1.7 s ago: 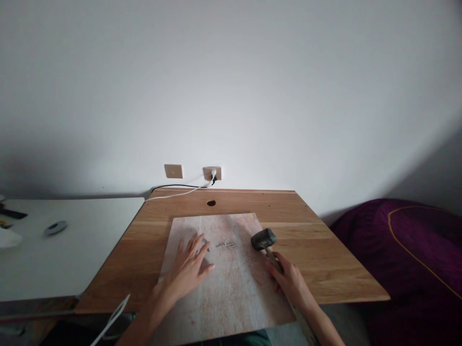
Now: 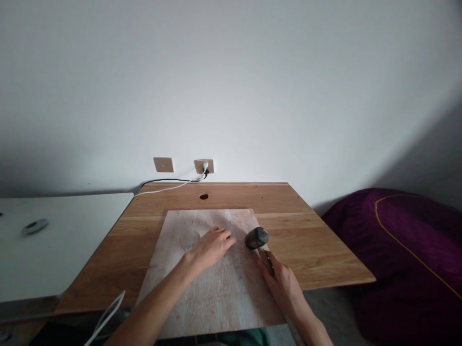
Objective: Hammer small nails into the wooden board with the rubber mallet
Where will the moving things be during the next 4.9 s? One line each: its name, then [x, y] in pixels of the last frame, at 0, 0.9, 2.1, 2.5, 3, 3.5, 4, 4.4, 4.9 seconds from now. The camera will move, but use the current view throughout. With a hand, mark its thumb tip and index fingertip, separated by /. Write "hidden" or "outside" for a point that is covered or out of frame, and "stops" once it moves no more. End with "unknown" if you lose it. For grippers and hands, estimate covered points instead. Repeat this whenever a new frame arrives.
rubber mallet with wooden handle: [262, 254] [263, 253] [265, 240] [257, 226] [262, 217] [264, 223] [262, 234] [261, 233] [259, 230]
left hand: [225, 243]/[232, 247] [240, 220]/[245, 218] [238, 223]/[243, 214] [239, 221]/[244, 215] [241, 222]/[242, 210] [242, 222]/[242, 210] [239, 221]/[243, 215] [240, 216]/[243, 213] [234, 220]/[239, 212]
right hand: [261, 260]/[258, 256] [261, 260]/[259, 255] [264, 246]/[261, 240] [253, 227]/[255, 227] [256, 223]/[255, 220] [258, 232]/[259, 227] [258, 241]/[258, 237] [258, 239]/[257, 233] [256, 236]/[257, 229]

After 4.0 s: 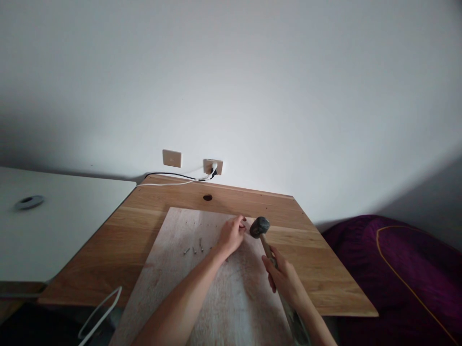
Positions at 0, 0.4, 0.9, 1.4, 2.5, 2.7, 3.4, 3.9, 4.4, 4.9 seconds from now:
rubber mallet with wooden handle: [266, 247] [265, 246] [265, 243] [265, 248] [265, 249] [264, 249] [257, 243] [263, 247] [261, 243] [263, 248]
right hand: [263, 255]/[261, 249] [263, 252]/[261, 245] [262, 250]/[261, 240] [264, 258]/[262, 250] [262, 257]/[261, 248] [262, 258]/[261, 248] [256, 251]/[255, 241] [262, 256]/[260, 247] [258, 251]/[257, 241] [260, 255]/[260, 246]

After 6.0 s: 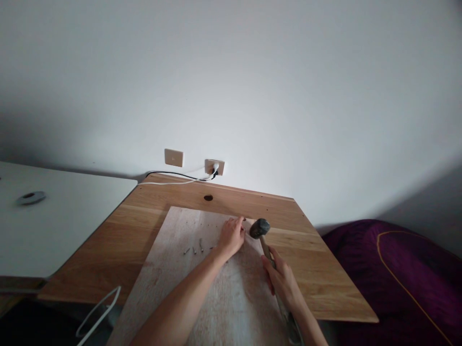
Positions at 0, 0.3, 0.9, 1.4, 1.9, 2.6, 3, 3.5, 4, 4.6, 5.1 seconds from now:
small metal nail: hidden hidden hidden hidden hidden [226, 217] [217, 211] [235, 224] stops
left hand: [241, 231]/[247, 223] [243, 231]/[247, 223] [247, 235]/[248, 219] [245, 229]/[248, 219] [233, 241]/[237, 242] [225, 220]/[227, 221] [218, 213]/[216, 212] [233, 227]/[237, 227] stops

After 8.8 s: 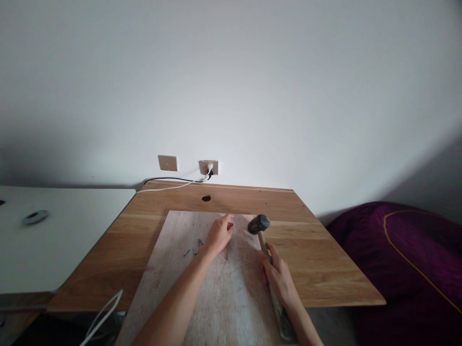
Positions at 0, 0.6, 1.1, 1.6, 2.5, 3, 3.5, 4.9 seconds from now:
rubber mallet with wooden handle: [263, 245] [260, 237] [249, 236] [252, 237] [250, 236] [259, 243] [261, 245] [245, 238]
right hand: [260, 250]/[258, 245] [255, 240]/[254, 237] [244, 240]/[244, 233] [247, 239]/[247, 234] [245, 240]/[246, 232] [254, 250]/[256, 243] [254, 249]/[255, 244] [241, 243]/[242, 237]

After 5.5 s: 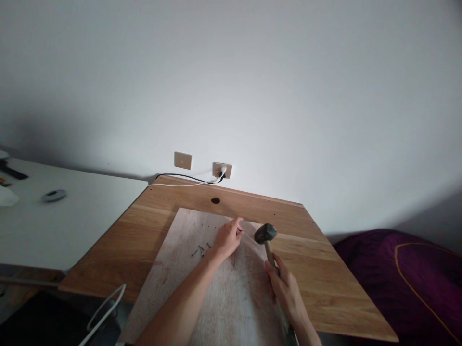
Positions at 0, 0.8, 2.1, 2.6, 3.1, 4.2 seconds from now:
rubber mallet with wooden handle: [270, 255] [260, 247] [258, 248] [258, 245] [256, 247] [255, 247]
right hand: [266, 260]/[264, 258] [256, 252]/[256, 244] [255, 254]/[253, 245] [255, 252]/[254, 242] [253, 253]/[251, 245] [252, 252]/[250, 244]

